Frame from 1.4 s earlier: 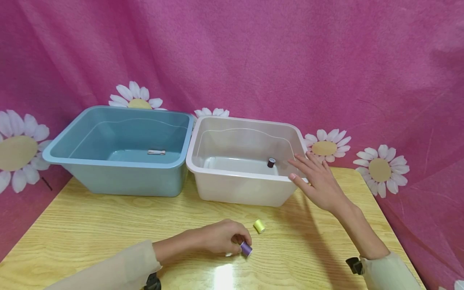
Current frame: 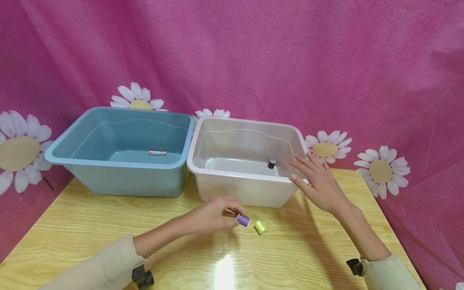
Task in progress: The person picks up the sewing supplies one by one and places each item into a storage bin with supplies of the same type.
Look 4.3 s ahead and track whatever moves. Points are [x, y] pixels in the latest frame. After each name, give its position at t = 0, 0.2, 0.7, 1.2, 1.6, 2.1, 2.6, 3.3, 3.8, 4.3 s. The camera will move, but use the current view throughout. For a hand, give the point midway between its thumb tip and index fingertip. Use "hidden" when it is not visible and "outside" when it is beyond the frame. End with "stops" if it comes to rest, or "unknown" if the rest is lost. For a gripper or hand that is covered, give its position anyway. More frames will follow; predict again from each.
purple thread spool: [244, 220] [244, 215] [243, 203] [245, 194] [247, 185] [248, 174] [248, 166] [253, 157] [254, 150] [256, 145]
left hand: [245, 217] [246, 213] [245, 200] [246, 191] [249, 182] [250, 173] [249, 166] [255, 156] [256, 150] [257, 145]

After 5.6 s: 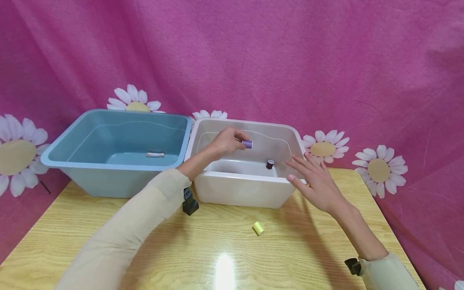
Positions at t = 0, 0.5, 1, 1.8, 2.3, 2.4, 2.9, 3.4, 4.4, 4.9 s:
purple thread spool: [247, 144] [246, 145] [247, 149] [249, 165] stops
left hand: [250, 144] [247, 146] [248, 149] [247, 149] [252, 146] [255, 145] [265, 150] [271, 167] [270, 208] [269, 214]

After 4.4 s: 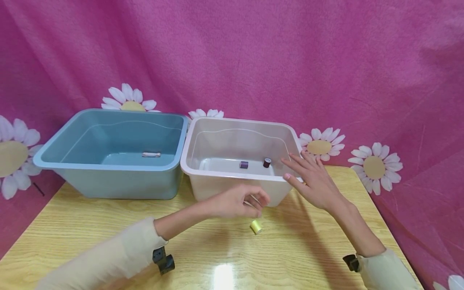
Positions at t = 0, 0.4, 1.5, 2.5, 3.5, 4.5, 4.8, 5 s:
yellow thread spool: [256, 227] [256, 227] [256, 227] [256, 227] [253, 229] [250, 225] [250, 220] [252, 215]
left hand: [266, 207] [266, 213] [262, 219] [258, 222] [254, 224] [251, 221] [251, 217] [251, 213]

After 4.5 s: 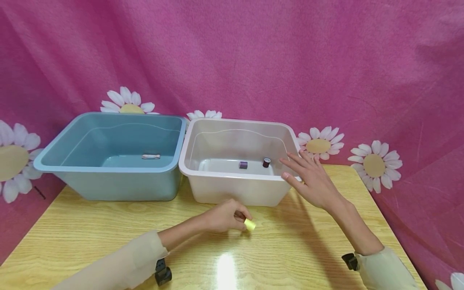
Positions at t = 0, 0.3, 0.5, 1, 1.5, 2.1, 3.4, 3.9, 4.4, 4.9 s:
yellow thread spool: [249, 225] [249, 220] [250, 215] [251, 203] [256, 194] [256, 181] [253, 161] [253, 156] [250, 151] [247, 151]
left hand: [251, 222] [250, 217] [250, 213] [252, 202] [256, 193] [256, 180] [255, 161] [255, 156] [252, 152] [249, 152]

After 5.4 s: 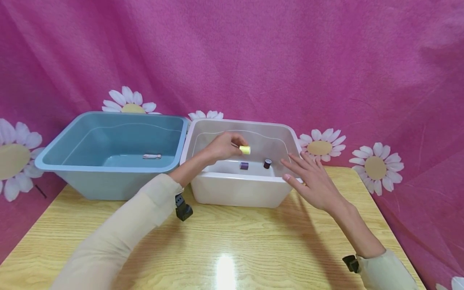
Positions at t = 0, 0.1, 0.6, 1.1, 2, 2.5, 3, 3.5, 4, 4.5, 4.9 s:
yellow thread spool: [245, 150] [245, 150] [246, 150] [244, 153] [244, 158] [244, 158] [231, 167] stops
left hand: [247, 151] [247, 151] [246, 152] [244, 154] [244, 158] [244, 159] [244, 157] [244, 155] [246, 149] [239, 144] [235, 142]

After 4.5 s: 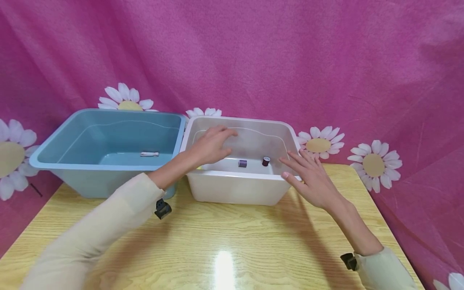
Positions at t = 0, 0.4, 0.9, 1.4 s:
left hand: [238, 142] [234, 140] [224, 139] [193, 138]

